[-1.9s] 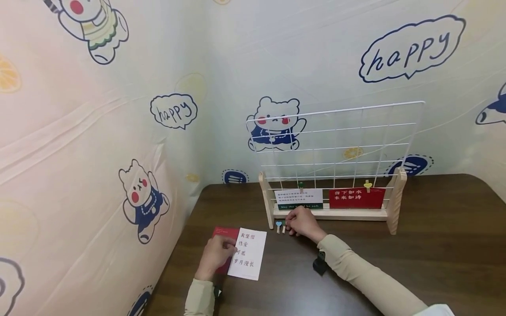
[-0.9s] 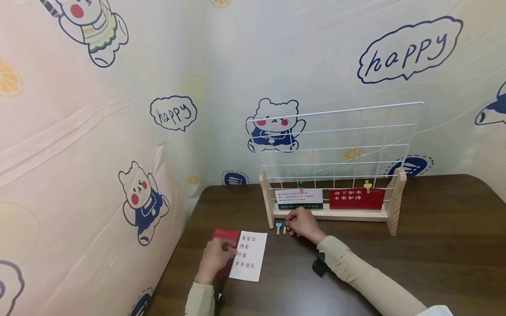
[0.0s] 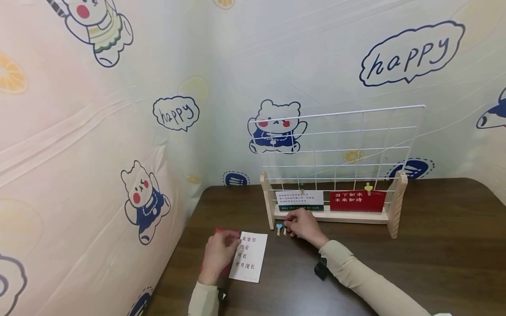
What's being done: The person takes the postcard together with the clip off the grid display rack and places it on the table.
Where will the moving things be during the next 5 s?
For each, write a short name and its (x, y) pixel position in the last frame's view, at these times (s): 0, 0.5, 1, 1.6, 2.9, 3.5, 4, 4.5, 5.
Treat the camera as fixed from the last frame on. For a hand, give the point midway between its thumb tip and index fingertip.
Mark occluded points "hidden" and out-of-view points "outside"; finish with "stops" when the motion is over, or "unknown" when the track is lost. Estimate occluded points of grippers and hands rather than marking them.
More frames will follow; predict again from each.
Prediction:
left hand: (232, 240) (242, 227) (253, 214) (268, 203) (275, 198) (271, 198) stops
right hand: (277, 224) (278, 219) (280, 211) (287, 198) (295, 186) stops

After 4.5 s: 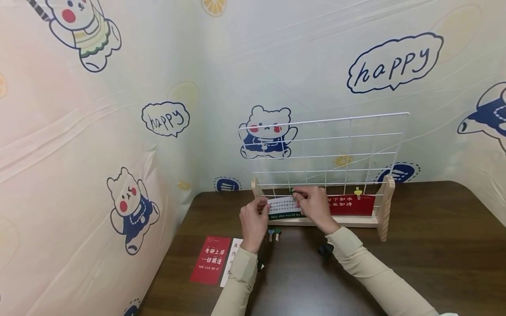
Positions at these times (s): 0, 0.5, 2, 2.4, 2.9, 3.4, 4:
white and green postcard: (290, 207) (290, 208) (289, 222) (289, 230) (289, 240) (288, 249) (286, 260)
green-topped wooden clip: (293, 194) (294, 193) (295, 194) (294, 199) (295, 207) (294, 213) (290, 225)
left hand: (262, 202) (262, 202) (259, 215) (259, 222) (259, 229) (258, 237) (256, 248)
right hand: (286, 192) (285, 190) (289, 191) (288, 196) (288, 203) (287, 210) (284, 222)

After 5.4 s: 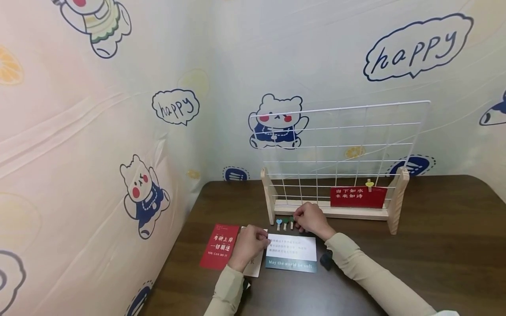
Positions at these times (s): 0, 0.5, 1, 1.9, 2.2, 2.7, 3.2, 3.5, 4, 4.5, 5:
left hand: (263, 240) (263, 240) (264, 240) (265, 237) (267, 232) (273, 219) (281, 209) (287, 207) (295, 203) (305, 201) (312, 199)
right hand: (287, 218) (287, 219) (287, 219) (294, 211) (295, 211) (302, 205) (310, 199) (314, 196) (322, 192) (336, 187) (342, 184)

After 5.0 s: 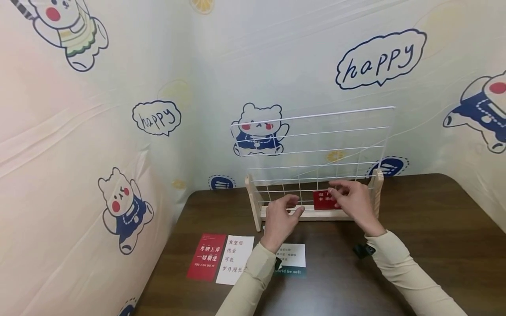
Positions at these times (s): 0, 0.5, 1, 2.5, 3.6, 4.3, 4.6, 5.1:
red horizontal postcard: (327, 200) (327, 200) (327, 200) (340, 200) (339, 197) (335, 209) (336, 216) (333, 231)
left hand: (295, 203) (298, 201) (302, 199) (308, 197) (306, 195) (304, 203) (304, 210) (303, 222)
right hand: (323, 187) (327, 187) (333, 185) (341, 186) (339, 184) (338, 183) (337, 183) (334, 185)

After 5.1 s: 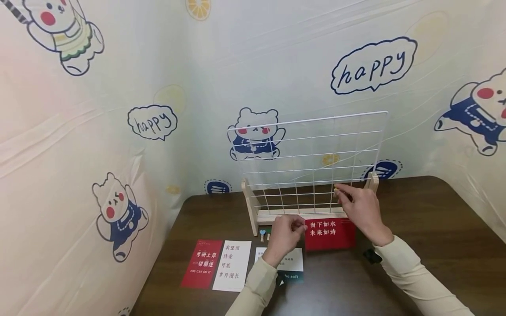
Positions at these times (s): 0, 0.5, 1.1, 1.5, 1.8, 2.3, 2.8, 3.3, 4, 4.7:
red horizontal postcard: (331, 233) (333, 240) (334, 249) (335, 250) (335, 251) (336, 253) stops
yellow-topped wooden clip: (336, 192) (324, 204) (319, 214) (318, 215) (317, 215) (316, 214) (316, 221) (315, 224) stops
left hand: (299, 226) (301, 233) (303, 239) (304, 240) (306, 240) (306, 241) (303, 241) (303, 245) stops
right hand: (330, 188) (316, 202) (311, 212) (311, 214) (309, 214) (309, 212) (310, 216) (309, 220) stops

